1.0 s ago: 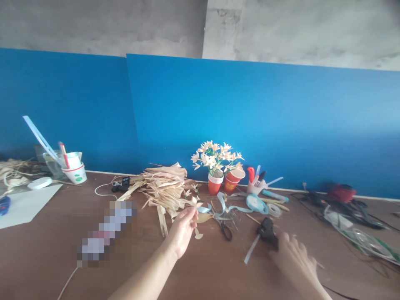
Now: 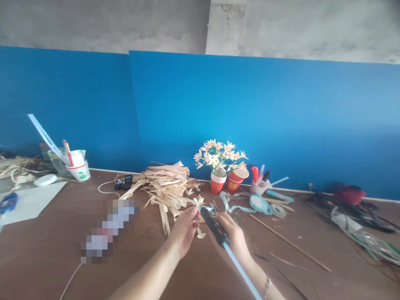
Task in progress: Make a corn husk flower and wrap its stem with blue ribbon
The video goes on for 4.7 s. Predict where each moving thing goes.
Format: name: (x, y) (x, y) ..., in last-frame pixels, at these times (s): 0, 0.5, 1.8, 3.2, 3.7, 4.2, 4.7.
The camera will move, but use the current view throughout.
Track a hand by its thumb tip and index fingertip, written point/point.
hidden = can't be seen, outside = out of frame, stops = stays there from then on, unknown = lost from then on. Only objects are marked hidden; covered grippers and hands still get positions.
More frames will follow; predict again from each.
black hot glue gun: (214, 227) (212, 227) (225, 235) (279, 236) stops
corn husk petal: (199, 231) (199, 231) (199, 231) (202, 211) (200, 209) hidden hidden
right hand: (215, 229)/(210, 229) (214, 231)/(210, 231) (231, 238)/(230, 236) (205, 211)/(206, 214) stops

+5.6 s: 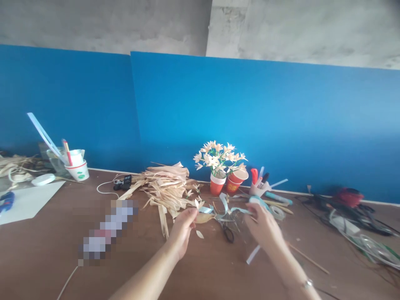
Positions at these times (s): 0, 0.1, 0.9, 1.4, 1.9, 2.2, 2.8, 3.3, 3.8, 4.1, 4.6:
black hot glue gun: (272, 232) (272, 231) (226, 230) (213, 229) (212, 230) (212, 230) (212, 230) (213, 230) (214, 235) (227, 217) (273, 234)
right hand: (248, 216)/(247, 211) (269, 232)/(269, 227) (225, 231)/(226, 234) (213, 232)/(213, 234) (214, 234)/(210, 232) (214, 231)/(212, 234) (213, 233)/(212, 234) (214, 232)/(213, 234) (214, 234)/(214, 238) (228, 228)/(228, 229) (280, 246)/(281, 243)

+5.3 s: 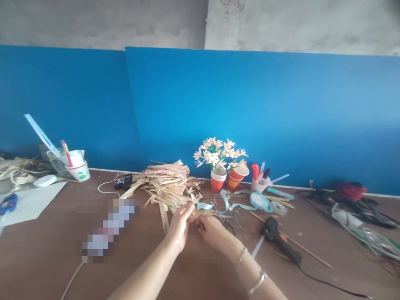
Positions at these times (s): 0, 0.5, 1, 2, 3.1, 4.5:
small corn husk flower: (194, 200) (200, 206) (201, 207) (200, 203) (200, 208) (204, 217)
corn husk petal: (199, 229) (205, 208) (204, 209) hidden hidden hidden
left hand: (193, 204)/(194, 209) (199, 209)/(197, 211) (200, 211)/(199, 214) (198, 208)/(199, 212) (199, 214)/(195, 200) (199, 217)/(204, 218)
right hand: (204, 229)/(197, 227) (209, 210)/(206, 213) (209, 210)/(207, 212) (211, 210)/(212, 201) (207, 212)/(210, 219) (206, 210)/(209, 217)

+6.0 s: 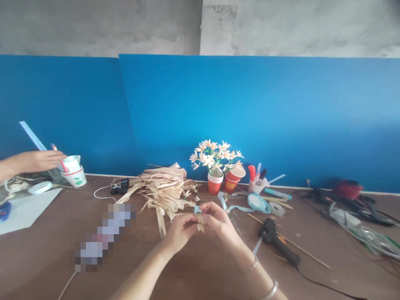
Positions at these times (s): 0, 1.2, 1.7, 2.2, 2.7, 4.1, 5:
small corn husk flower: (201, 225) (198, 218) (198, 219) (200, 221) (203, 227) (193, 212) (195, 216)
left hand: (204, 226)/(204, 228) (196, 218)/(197, 219) (199, 219)/(199, 220) (202, 222)/(203, 223) (204, 229)/(204, 231) (191, 214)/(194, 215) (196, 217)/(196, 221)
right hand: (203, 215)/(201, 212) (200, 219)/(203, 225) (199, 218)/(203, 223) (202, 214)/(205, 220) (202, 216)/(204, 218) (201, 221)/(199, 216) (205, 208)/(204, 220)

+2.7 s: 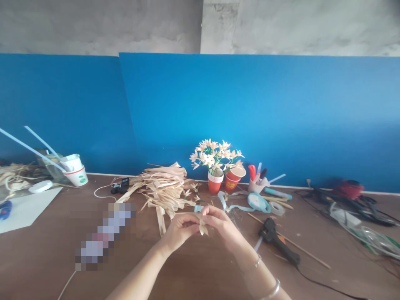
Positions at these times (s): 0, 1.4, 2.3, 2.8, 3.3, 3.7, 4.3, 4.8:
small corn husk flower: (203, 227) (193, 211) (195, 215) (198, 212) (195, 215) (195, 215) (189, 209) (189, 211)
black-handled scissors: hidden hidden hidden hidden hidden hidden (222, 224) (226, 217)
flat corn husk piece with cutouts: hidden (200, 219) (200, 219) (200, 219) (200, 219) (200, 219) (200, 219) (202, 232)
left hand: (205, 229)/(204, 231) (191, 214)/(194, 215) (196, 217)/(196, 220) (197, 216)/(197, 210) (196, 218)/(198, 216) (197, 219)/(197, 218) (192, 212)/(192, 213) (191, 210)/(191, 209)
right hand: (202, 215)/(204, 217) (201, 221)/(199, 216) (205, 207)/(204, 219) (202, 209)/(204, 217) (199, 212)/(200, 219) (201, 210)/(201, 219) (229, 232)/(223, 225) (236, 216)/(226, 212)

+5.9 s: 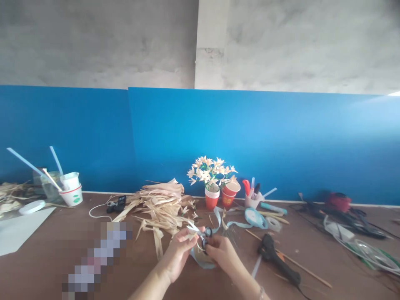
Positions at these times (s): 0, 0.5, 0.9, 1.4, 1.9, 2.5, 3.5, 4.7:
small corn husk flower: (193, 230) (189, 227) (182, 221) (190, 230) (182, 222) (197, 214) (185, 214) hidden
black-handled scissors: (205, 238) (209, 240) (211, 250) (209, 254) (210, 249) (198, 266) (200, 263) (217, 241)
light blue ribbon strip: (208, 232) (200, 233) (201, 233) (202, 233) (202, 233) (200, 235) (200, 235) (197, 236)
left hand: (197, 238)/(202, 231) (190, 228)/(195, 225) (185, 228)/(181, 230) (191, 236)/(189, 237) (184, 224)/(180, 227) (196, 219)/(196, 221) (188, 221)/(188, 229) (189, 246)/(194, 241)
right hand: (203, 246)/(208, 252) (212, 244)/(204, 228) (212, 255)/(203, 243) (212, 256)/(200, 252) (216, 252)/(205, 241) (204, 273)/(200, 271) (207, 269)/(201, 255) (220, 246)/(217, 237)

